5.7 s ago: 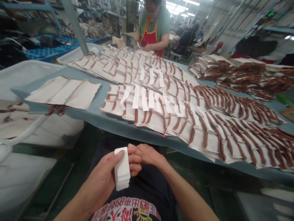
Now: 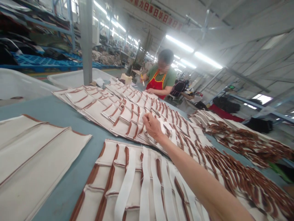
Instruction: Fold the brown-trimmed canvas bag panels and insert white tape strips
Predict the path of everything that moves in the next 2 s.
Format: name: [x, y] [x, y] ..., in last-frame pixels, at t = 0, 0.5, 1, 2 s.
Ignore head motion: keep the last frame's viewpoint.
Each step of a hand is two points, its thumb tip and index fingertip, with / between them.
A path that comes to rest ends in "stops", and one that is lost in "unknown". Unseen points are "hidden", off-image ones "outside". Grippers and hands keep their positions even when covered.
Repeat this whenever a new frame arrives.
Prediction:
white tape strip: [142, 120] [140, 125] [137, 135] [137, 135]
right hand: [144, 117]/[143, 119] [136, 138]/[138, 136] unknown

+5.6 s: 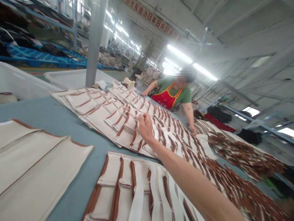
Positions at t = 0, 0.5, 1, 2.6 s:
white tape strip: [139, 118] [133, 125] [135, 127] [135, 127]
right hand: [141, 114]/[139, 117] [127, 143]/[127, 142] unknown

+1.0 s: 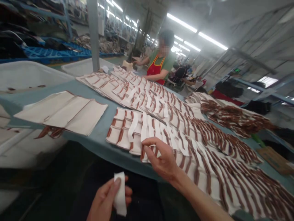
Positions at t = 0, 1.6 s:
right hand: [146, 147]/[143, 146] [154, 207]/[152, 212]

